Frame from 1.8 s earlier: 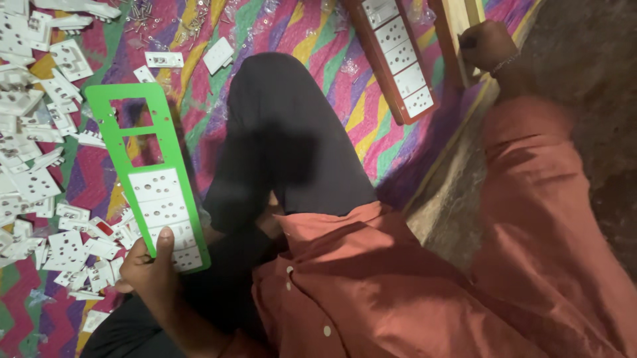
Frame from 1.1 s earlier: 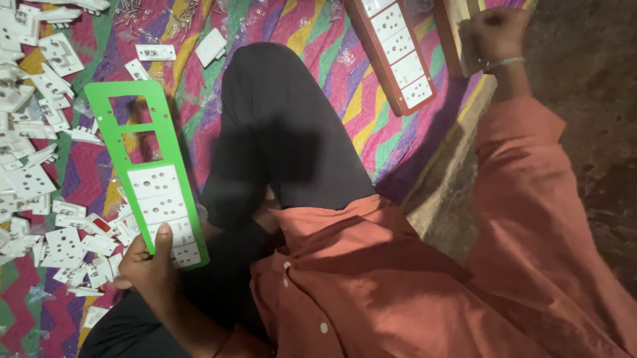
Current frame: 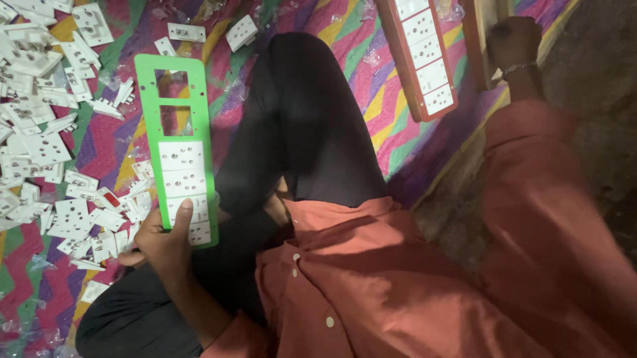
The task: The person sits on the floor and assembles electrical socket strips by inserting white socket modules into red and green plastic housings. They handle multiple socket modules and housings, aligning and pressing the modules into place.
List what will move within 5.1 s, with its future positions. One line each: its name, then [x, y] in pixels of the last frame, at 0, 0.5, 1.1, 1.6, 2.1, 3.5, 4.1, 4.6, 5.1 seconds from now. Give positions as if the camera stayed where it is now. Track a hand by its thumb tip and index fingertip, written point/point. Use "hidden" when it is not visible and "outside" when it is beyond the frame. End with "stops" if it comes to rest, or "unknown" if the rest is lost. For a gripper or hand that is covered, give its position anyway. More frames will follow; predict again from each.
green faceplate with white sockets: [179, 151] [179, 151] [178, 151] [194, 146] [200, 147] [172, 152] [207, 137] [187, 140] [195, 134]
left hand: [186, 203]/[186, 206] [185, 205]/[185, 202] [185, 202]/[184, 205] [193, 203]/[190, 202] [199, 201]/[198, 200] [180, 202]/[176, 197] [207, 193]/[201, 200] [197, 191]/[198, 188] [202, 187]/[200, 186]
right hand: [493, 22]/[494, 26] [489, 29]/[492, 37] [518, 42]/[512, 46] [484, 43]/[489, 44] unknown

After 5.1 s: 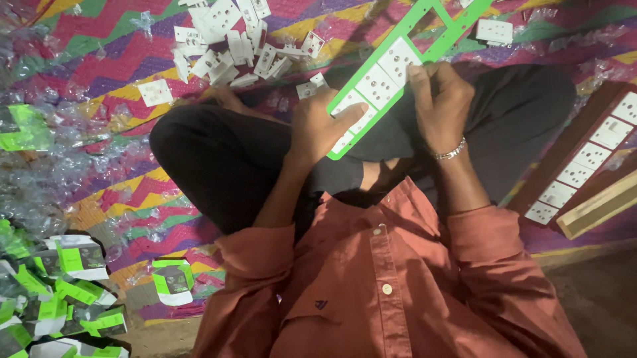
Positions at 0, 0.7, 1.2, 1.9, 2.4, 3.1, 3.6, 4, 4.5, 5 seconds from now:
green faceplate with white sockets: [400, 66] [407, 61] [401, 58] [326, 61] [336, 62] [373, 75] [369, 78] [371, 76] [369, 77] [371, 71]
left hand: [363, 108]/[351, 104] [363, 111]/[358, 107] [389, 88]/[365, 66] [312, 43]/[330, 48] [318, 51]/[350, 52] [360, 73]/[374, 81] [359, 69]/[372, 85] [361, 70]/[379, 81] [360, 68]/[380, 79] [362, 70]/[377, 84]
right hand: [412, 69]/[420, 79] [446, 56]/[439, 74] [413, 72]/[415, 98] [406, 68]/[406, 47] [406, 68]/[406, 43] [392, 67]/[395, 58] [378, 75]/[380, 71] stops

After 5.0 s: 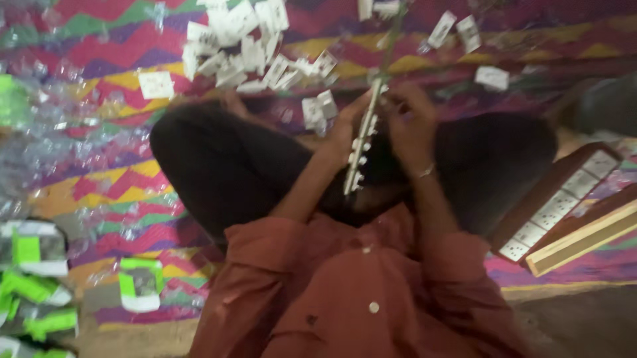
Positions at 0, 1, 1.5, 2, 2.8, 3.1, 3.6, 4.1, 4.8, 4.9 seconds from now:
right hand: [384, 101]/[388, 93] [385, 90]/[383, 87] [385, 94]/[383, 89] [387, 93]/[383, 89] [392, 89]/[386, 88] [383, 96]/[390, 84] [380, 97]/[384, 91] [387, 98]/[400, 80] [379, 98]/[381, 84] [374, 99]/[377, 84]

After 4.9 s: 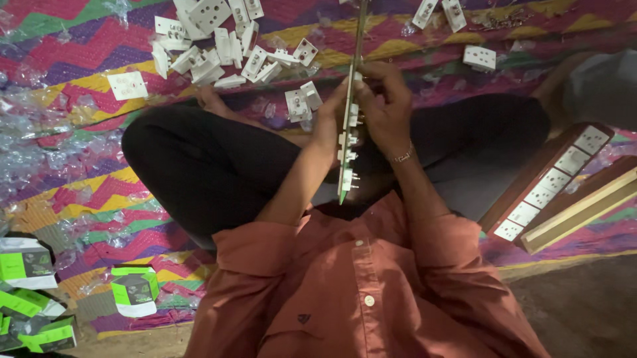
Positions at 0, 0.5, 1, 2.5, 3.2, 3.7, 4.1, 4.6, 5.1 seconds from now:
green faceplate with white sockets: [354, 85] [358, 89] [367, 81] [298, 14] [321, 17] [322, 18] [334, 34] [327, 20] [322, 0]
narrow white switch module: [425, 11] [425, 11] [425, 11] [425, 11] outside outside [357, 11] outside outside
left hand: [343, 81]/[362, 92] [351, 81]/[365, 103] [385, 113]/[367, 65] [318, 38]/outside [336, 55]/outside [338, 58]/outside [347, 68]/outside [353, 56]/outside [336, 48]/outside
right hand: [360, 85]/[362, 69] [367, 78]/[368, 72] [389, 63]/[385, 68] outside outside outside [361, 16]/[363, 0] outside outside

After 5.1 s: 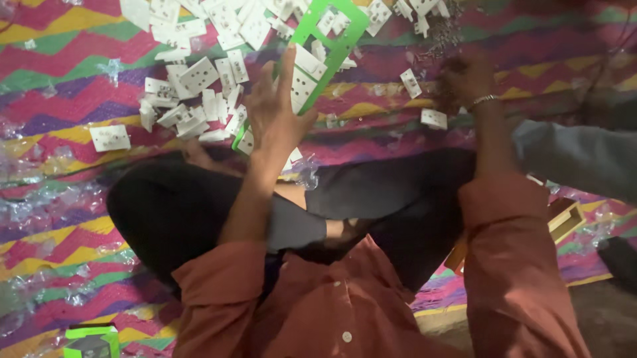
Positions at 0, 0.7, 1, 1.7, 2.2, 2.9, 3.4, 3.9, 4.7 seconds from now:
green faceplate with white sockets: [302, 75] [304, 99] [313, 106] [306, 111] [309, 111] [312, 117] [317, 115] [291, 77] [307, 98]
narrow white switch module: [310, 62] [324, 78] [340, 92] [342, 98] [343, 98] [341, 106] [348, 102] [291, 62] [311, 71]
left hand: [314, 111]/[288, 50] [320, 120]/[314, 73] [323, 131]/[330, 84] [328, 132]/[338, 88] [325, 135]/[339, 93] [326, 141]/[342, 102] [332, 139]/[345, 89] [302, 110]/[278, 56] [302, 104]/[327, 92]
right hand: [438, 65]/[439, 57] [426, 46]/[435, 46] [433, 40]/[432, 36] [349, 95]/[351, 86] [352, 94]/[356, 84] [349, 102]/[351, 93] [363, 87]/[379, 68] [450, 54]/[453, 52] [446, 41]/[448, 47]

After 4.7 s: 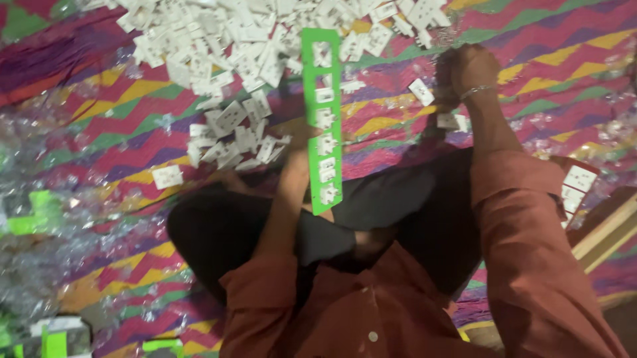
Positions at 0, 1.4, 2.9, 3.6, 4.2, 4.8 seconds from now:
green faceplate with white sockets: [323, 119] [333, 134] [334, 137] stops
narrow white switch module: [324, 95] [336, 101] stops
left hand: [319, 126]/[342, 111] [325, 128]/[348, 125] [324, 130]/[343, 125] [324, 131]/[342, 127] [321, 129]/[339, 133] [323, 129]/[343, 136]
right hand: [453, 45]/[456, 49] [351, 101]/[349, 99] [349, 107]/[353, 102] stops

